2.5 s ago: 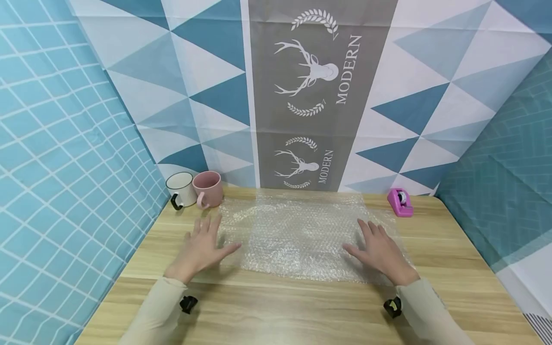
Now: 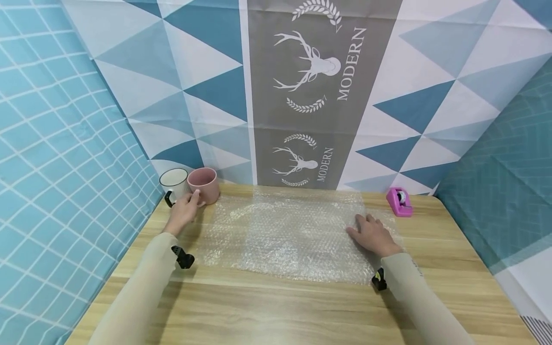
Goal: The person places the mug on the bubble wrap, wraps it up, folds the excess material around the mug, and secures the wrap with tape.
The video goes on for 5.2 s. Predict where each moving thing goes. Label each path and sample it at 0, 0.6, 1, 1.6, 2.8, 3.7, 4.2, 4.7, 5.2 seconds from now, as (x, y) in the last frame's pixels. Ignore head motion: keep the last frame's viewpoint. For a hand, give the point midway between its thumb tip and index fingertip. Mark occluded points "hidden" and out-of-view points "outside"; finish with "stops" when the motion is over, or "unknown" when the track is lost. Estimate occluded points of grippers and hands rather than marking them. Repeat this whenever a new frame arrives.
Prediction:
pink mug: (204, 185) (203, 185) (210, 187) (232, 180) (298, 217) (308, 221) stops
left hand: (191, 194) (193, 196) (199, 199) (224, 194) (299, 239) (309, 246) (297, 247) (262, 237) (227, 208)

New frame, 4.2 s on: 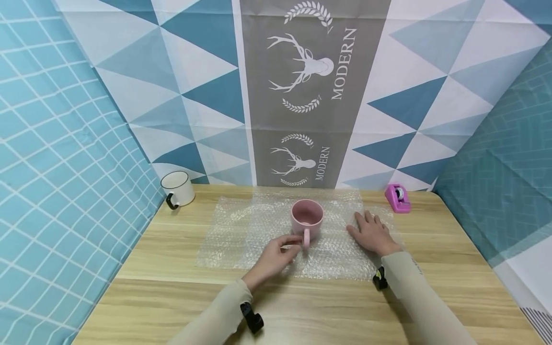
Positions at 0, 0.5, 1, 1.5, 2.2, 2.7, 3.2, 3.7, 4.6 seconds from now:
long bubble wrap sheet: (301, 238) (301, 238) (301, 238) (301, 238) (301, 237) (302, 237) (302, 238) (304, 238) (313, 235)
left hand: (296, 245) (262, 236) (227, 208) (219, 215) (210, 233) (214, 222) (227, 209) (253, 198) (315, 191)

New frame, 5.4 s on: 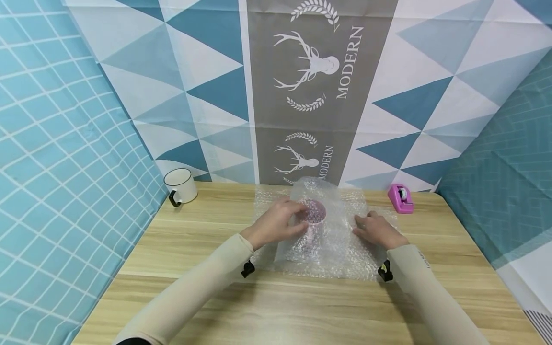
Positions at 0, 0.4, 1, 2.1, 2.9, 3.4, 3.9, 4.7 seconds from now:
left hand: (304, 219) (315, 227) (311, 230) (313, 211) (316, 221) stops

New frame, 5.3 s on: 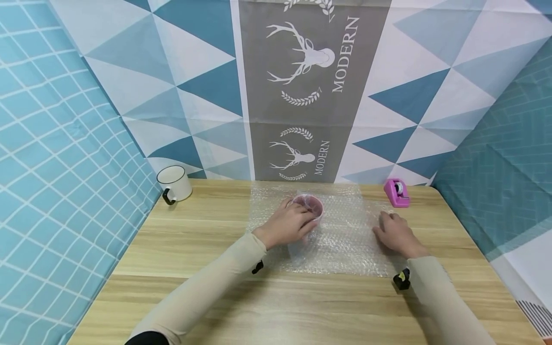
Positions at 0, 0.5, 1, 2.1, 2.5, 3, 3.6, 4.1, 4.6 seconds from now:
left hand: (313, 222) (299, 202) (304, 199) (305, 201) (307, 201) (316, 215) (309, 219) (300, 222) (298, 224)
right hand: (376, 221) (384, 230) (383, 230) (382, 229) (381, 228) (382, 228) (385, 227) (391, 218) (382, 223)

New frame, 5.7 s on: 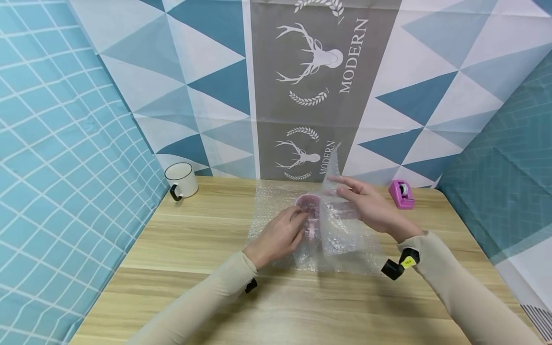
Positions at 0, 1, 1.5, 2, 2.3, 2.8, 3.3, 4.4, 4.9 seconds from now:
long bubble wrap sheet: (325, 226) (313, 224) (309, 224) (308, 227) stops
left hand: (302, 223) (286, 217) (283, 206) (291, 211) (293, 211) (296, 210) (294, 213) stops
right hand: (328, 184) (318, 209) (313, 222) (312, 225) (314, 226) (307, 221) (308, 223) (315, 233) (306, 224)

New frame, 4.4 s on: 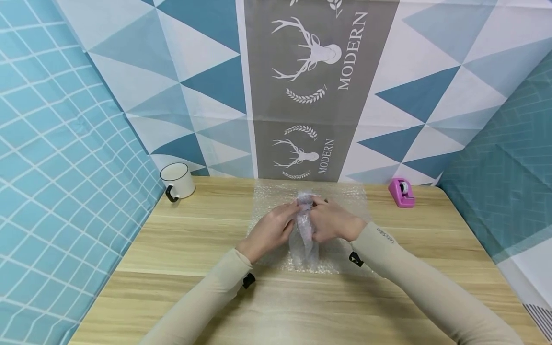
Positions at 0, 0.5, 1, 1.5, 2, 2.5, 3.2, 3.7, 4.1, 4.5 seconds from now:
right hand: (313, 234) (305, 226) (303, 222) (307, 229) (304, 217) (297, 221) (307, 234) (302, 215) (293, 212) (295, 218)

